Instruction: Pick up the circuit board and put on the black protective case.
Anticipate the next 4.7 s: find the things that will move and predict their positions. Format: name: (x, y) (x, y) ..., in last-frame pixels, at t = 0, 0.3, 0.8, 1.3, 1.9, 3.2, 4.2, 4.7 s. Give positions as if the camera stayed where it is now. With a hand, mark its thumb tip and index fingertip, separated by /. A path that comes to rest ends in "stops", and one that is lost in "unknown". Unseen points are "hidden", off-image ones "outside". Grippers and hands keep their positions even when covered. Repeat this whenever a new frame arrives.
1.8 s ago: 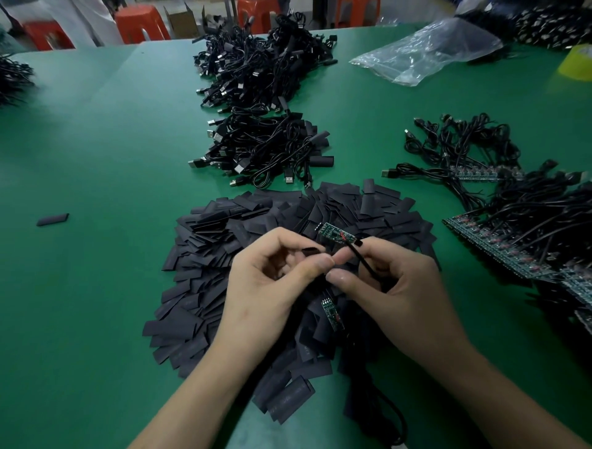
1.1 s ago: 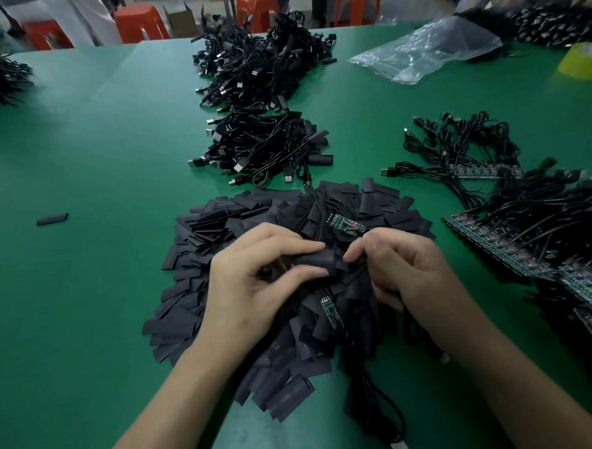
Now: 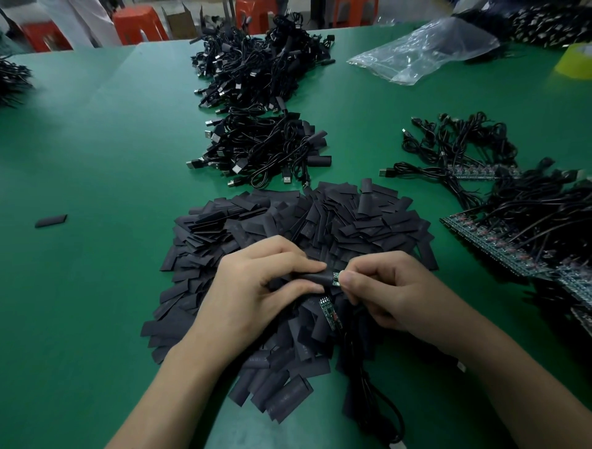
circuit board with black USB cable: (338, 279) (340, 275) (343, 277) (341, 272) (343, 277) (343, 264) (335, 262) (386, 263)
black protective sleeve: (317, 278) (319, 274) (322, 277) (313, 269) (324, 275) (322, 257) (317, 246) (355, 185)
left hand: (318, 284)/(318, 263) (324, 279)/(324, 259) (329, 280)/(329, 261) (320, 272)/(320, 254) (327, 277)/(330, 260) (325, 265)/(309, 231) (321, 261)/(304, 226) (343, 264)/(320, 214)
right hand: (338, 274)/(361, 305) (340, 272)/(359, 303) (343, 274)/(365, 305) (346, 269)/(369, 299) (343, 275)/(363, 304) (344, 264)/(342, 287) (337, 266)/(336, 284) (372, 232)/(363, 244)

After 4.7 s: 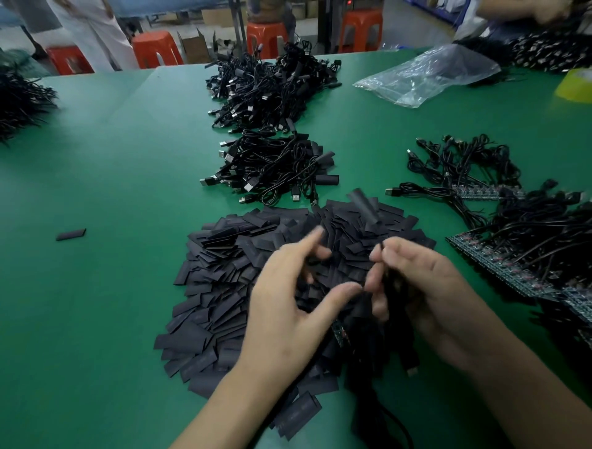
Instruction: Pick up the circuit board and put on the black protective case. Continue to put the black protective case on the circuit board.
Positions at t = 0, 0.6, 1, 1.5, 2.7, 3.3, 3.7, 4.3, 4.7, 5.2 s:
circuit board with black USB cable: (393, 282) (324, 181) (293, 158) hidden hidden hidden hidden hidden hidden hidden
black protective sleeve: (364, 206) (357, 123) hidden hidden hidden hidden hidden hidden hidden hidden
circuit board with black USB cable: (341, 336) (341, 336) (341, 336) (338, 338) (373, 252) (363, 269) (353, 271) (347, 288) (350, 293) (346, 285)
black protective sleeve: hidden hidden hidden hidden (324, 281) (337, 283) (328, 272) (331, 283) (336, 292) (328, 284)
left hand: (352, 282)/(330, 234) (327, 211)/(318, 227) (299, 178)/(282, 161) (342, 345)/(349, 325) (338, 285)/(333, 269) (342, 279)/(337, 261) (325, 272)/(325, 258) (324, 283)/(329, 264) (337, 293)/(344, 274) (329, 286)/(331, 267)
right hand: (379, 252)/(370, 263) (426, 222)/(403, 224) (426, 230)/(410, 236) (390, 249)/(380, 264) (373, 256)/(372, 284) (354, 272)/(351, 291) (363, 265)/(360, 290) (350, 283)/(355, 308) (349, 285)/(357, 303) (357, 287)/(358, 289)

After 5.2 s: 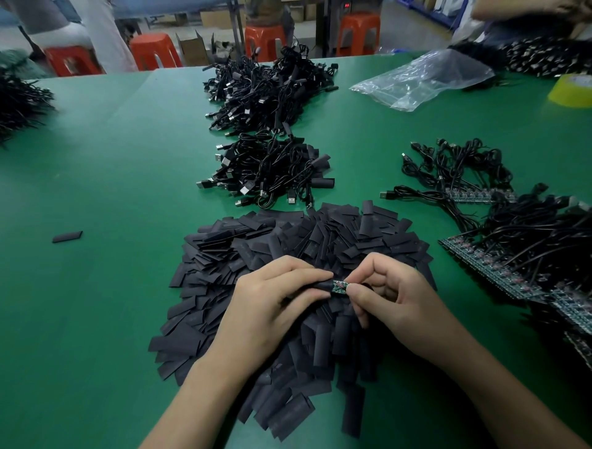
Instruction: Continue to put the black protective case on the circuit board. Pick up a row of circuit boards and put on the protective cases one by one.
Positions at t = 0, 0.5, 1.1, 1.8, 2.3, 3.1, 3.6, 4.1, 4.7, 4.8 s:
circuit board with black USB cable: (339, 287) (341, 283) (344, 286) (346, 280) (346, 283) (357, 273) (381, 265) (279, 155) hidden hidden
black protective sleeve: (322, 286) (324, 284) (330, 287) (327, 269) (330, 267) (339, 254) (392, 205) hidden hidden hidden
left hand: (322, 289)/(324, 270) (326, 285)/(329, 270) (330, 287)/(330, 272) (322, 276)/(308, 247) (319, 271)/(314, 254) (331, 275)/(323, 240) (390, 290)/(371, 298) (281, 154)/(260, 146) (441, 187)/(450, 173) (463, 184)/(469, 180)
right hand: (350, 289)/(351, 292) (349, 286)/(350, 285) (345, 289)/(350, 297) (346, 283)/(350, 291) (346, 283)/(351, 294) (352, 275)/(349, 267) (409, 234)/(387, 225) (387, 239)/(378, 225) (431, 230)/(419, 241) (437, 230)/(423, 244)

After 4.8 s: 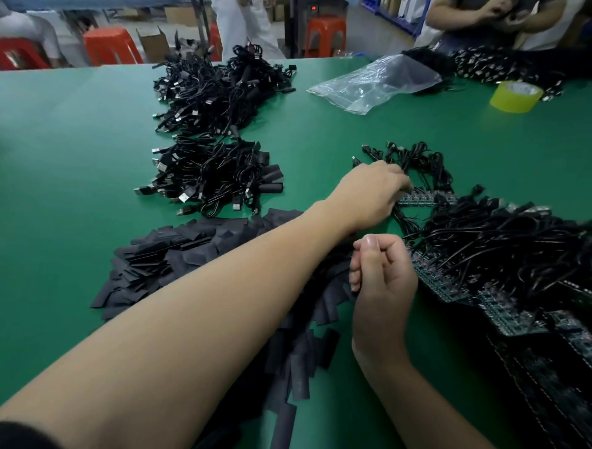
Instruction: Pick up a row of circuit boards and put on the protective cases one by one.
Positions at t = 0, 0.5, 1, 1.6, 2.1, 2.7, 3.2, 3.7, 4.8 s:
row of circuit boards with cables: (426, 197) (429, 197) (421, 189) (417, 185) (426, 159) (391, 203) (275, 351) (138, 399) (210, 314)
left hand: (403, 188)/(410, 183) (412, 198)/(403, 189) (405, 191)/(411, 188) (404, 181)/(432, 164) (434, 139)/(435, 136) unknown
right hand: (368, 238)/(355, 252) (389, 238)/(379, 253) (387, 238)/(377, 254) (388, 246)/(394, 228) (381, 244)/(394, 223) unknown

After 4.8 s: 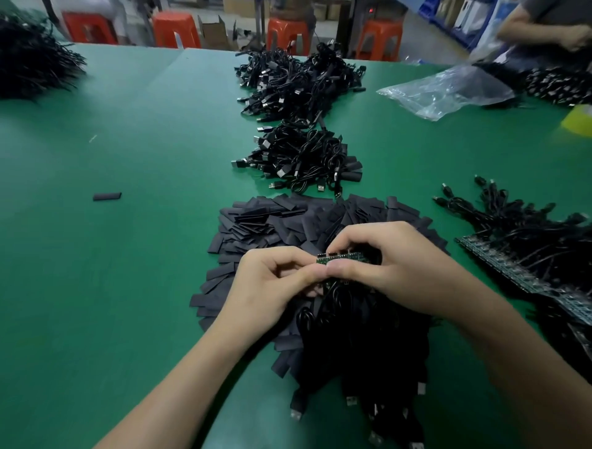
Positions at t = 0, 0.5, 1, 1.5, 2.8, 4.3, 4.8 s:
row of circuit boards with cables: (347, 261) (355, 277) (406, 281) (458, 283) (386, 282) stops
circuit board with black USB cable: hidden (329, 273) (326, 265) (336, 234) (342, 208) (355, 172) (364, 184)
left hand: (331, 267)/(331, 272) (330, 270)/(329, 277) (326, 254)/(331, 260) (340, 231)/(334, 240) (341, 198)/(345, 206) (348, 206)/(343, 187) (337, 190)/(341, 174)
right hand: (325, 263)/(326, 261) (334, 271)/(338, 270) (408, 266)/(402, 266) (437, 251)/(447, 251) (367, 226)/(352, 227) (355, 188)/(366, 212) (377, 181)/(387, 217)

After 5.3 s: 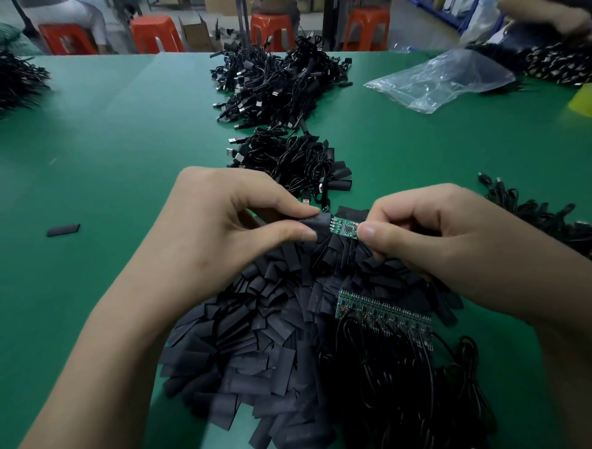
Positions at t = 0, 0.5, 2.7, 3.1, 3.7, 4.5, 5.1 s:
circuit board with black USB cable: (345, 228) (345, 241) (352, 198) (364, 182) (360, 185) (384, 198) (311, 157)
black protective sleeve: (315, 224) (314, 240) hidden (332, 171) (335, 166) (368, 134) hidden
left hand: (313, 236)/(315, 216) (318, 248)/(321, 226) unknown
right hand: (357, 229)/(386, 263) (357, 235)/(382, 270) (361, 196)/(363, 222) (368, 184)/(367, 208) (363, 184)/(359, 206) (393, 163)/(384, 177) (418, 166)/(412, 170)

